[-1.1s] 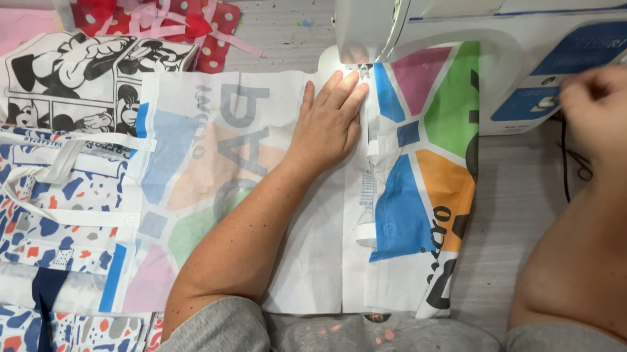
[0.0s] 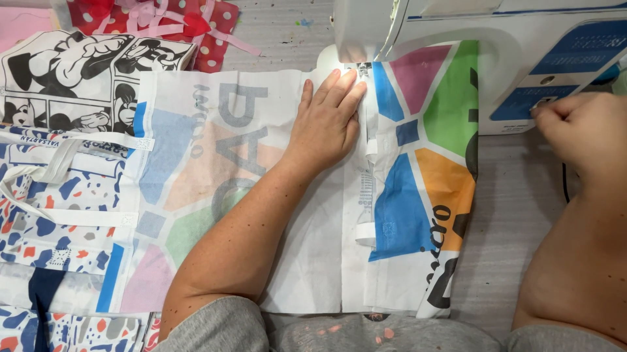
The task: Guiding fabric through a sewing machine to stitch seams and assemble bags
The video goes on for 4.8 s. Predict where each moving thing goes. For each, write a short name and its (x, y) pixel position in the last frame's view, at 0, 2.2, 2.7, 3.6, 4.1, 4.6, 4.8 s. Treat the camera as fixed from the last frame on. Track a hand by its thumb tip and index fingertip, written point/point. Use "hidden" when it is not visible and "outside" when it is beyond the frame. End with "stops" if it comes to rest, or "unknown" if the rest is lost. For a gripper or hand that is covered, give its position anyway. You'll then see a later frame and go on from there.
white tote bag with colorful PACK print: (343, 190) (358, 189) (357, 187) (358, 194) stops
left hand: (350, 116)/(363, 85) (357, 111)/(360, 100) (357, 111)/(360, 101) (355, 111)/(359, 102) (355, 109)/(357, 98) (358, 110)/(361, 88) (358, 110)/(361, 88)

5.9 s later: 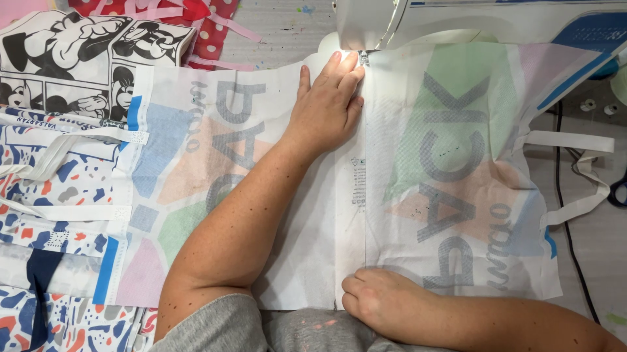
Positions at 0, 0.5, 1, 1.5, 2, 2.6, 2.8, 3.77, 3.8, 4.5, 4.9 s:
white tote bag with colorful PACK print: (353, 184) (353, 181) (353, 179) (354, 176) (354, 175) (354, 172) (354, 171) (353, 165) (353, 165) (352, 166) (351, 160)
left hand: (355, 98)/(361, 76) (357, 95)/(357, 85) (357, 93)/(357, 85) (357, 91)/(358, 83) (356, 89)/(356, 79) (356, 86)/(355, 77) (360, 93)/(356, 87) (353, 111)/(357, 83) (353, 111)/(357, 83) (347, 127)/(353, 109) (362, 145)/(351, 101)
right hand: (352, 300)/(362, 304) (347, 304)/(363, 303) (355, 296)/(364, 300) (357, 295)/(365, 298) (359, 300)/(364, 296) (361, 308)/(366, 295) (372, 320)/(365, 293) (371, 321)/(366, 288) (370, 319)/(366, 288) (359, 288)/(358, 283) (359, 289)/(362, 281)

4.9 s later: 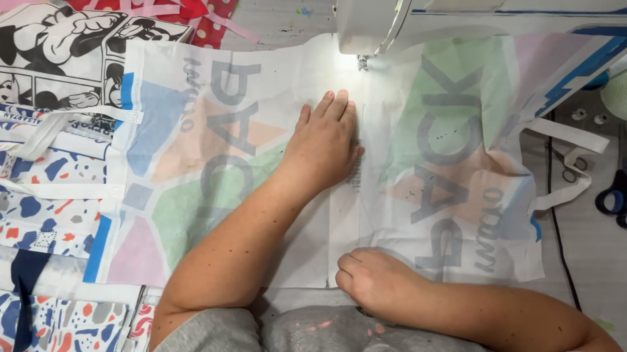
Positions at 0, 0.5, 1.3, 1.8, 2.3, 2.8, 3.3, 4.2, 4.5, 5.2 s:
white tote bag with colorful PACK print: (349, 164) (348, 164) (347, 160) (348, 158) (348, 154) (349, 153) (348, 150) (348, 146) stops
right hand: (355, 293)/(357, 286) (365, 301)/(357, 283) (360, 290)/(358, 280) (355, 276)/(360, 278) (350, 270)/(359, 274) (351, 267)/(359, 272) (348, 264)/(359, 268) (353, 258)/(360, 265) (352, 257)/(359, 264) (352, 253)/(359, 260)

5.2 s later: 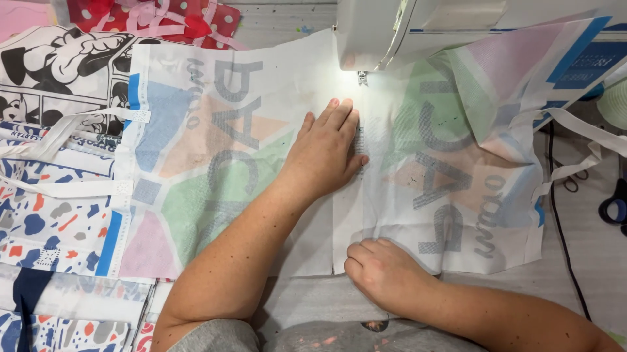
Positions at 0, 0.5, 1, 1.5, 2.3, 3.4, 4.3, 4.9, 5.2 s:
white tote bag with colorful PACK print: (350, 156) (349, 154) (349, 151) (351, 150) (349, 147) (350, 143) (350, 139) stops
right hand: (355, 266)/(363, 273) (357, 262)/(363, 272) (357, 261)/(363, 270) (354, 259)/(361, 267) (350, 255)/(357, 263) (352, 253)/(360, 259) (354, 248)/(360, 255) stops

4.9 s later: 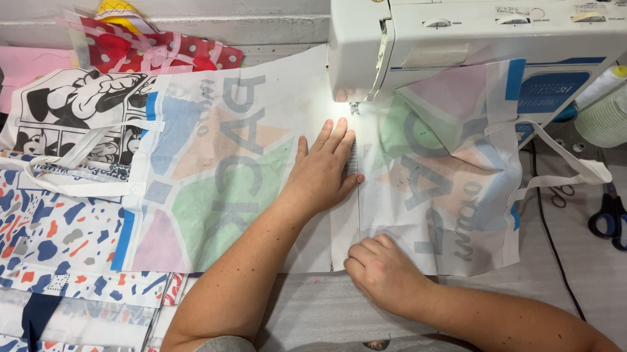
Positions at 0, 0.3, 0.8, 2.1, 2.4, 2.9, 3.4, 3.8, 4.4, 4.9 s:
white tote bag with colorful PACK print: (345, 159) (345, 159) (345, 155) (345, 151) (345, 150) (346, 148) (346, 144) (346, 143) stops
right hand: (352, 265)/(358, 272) (352, 263)/(358, 271) (354, 259)/(359, 268) (352, 257)/(356, 261) (351, 256)/(357, 261) (355, 255)/(358, 260) (354, 255)/(356, 256) (354, 252)/(354, 253) (354, 249)/(352, 249) (352, 246)/(351, 246)

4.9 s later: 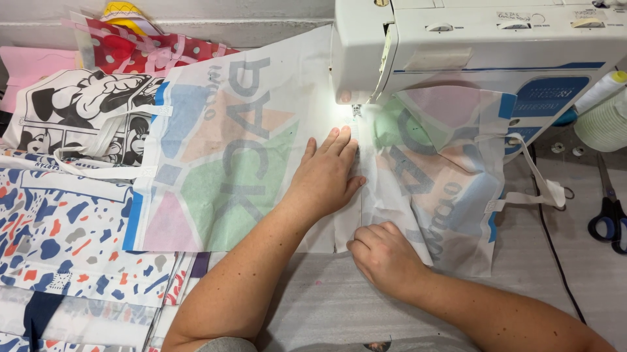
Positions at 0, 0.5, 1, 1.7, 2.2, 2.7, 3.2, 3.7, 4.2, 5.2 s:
left hand: (363, 177)/(353, 141) (362, 177)/(352, 139) (367, 181)/(354, 142) (366, 183)/(355, 144) (365, 181)/(357, 142) (362, 184)/(356, 145) (360, 184)/(356, 145) (360, 181)/(357, 141) (366, 168)/(354, 124) (441, 112)/(437, 103)
right hand: (353, 247)/(352, 247) (354, 245)/(351, 245) (355, 245)/(351, 242) (354, 242)/(350, 239) (354, 251)/(350, 241) (380, 148)/(389, 113) (384, 151)/(394, 132) (431, 177)/(433, 175) (560, 207)/(554, 168) (482, 261)/(467, 254)

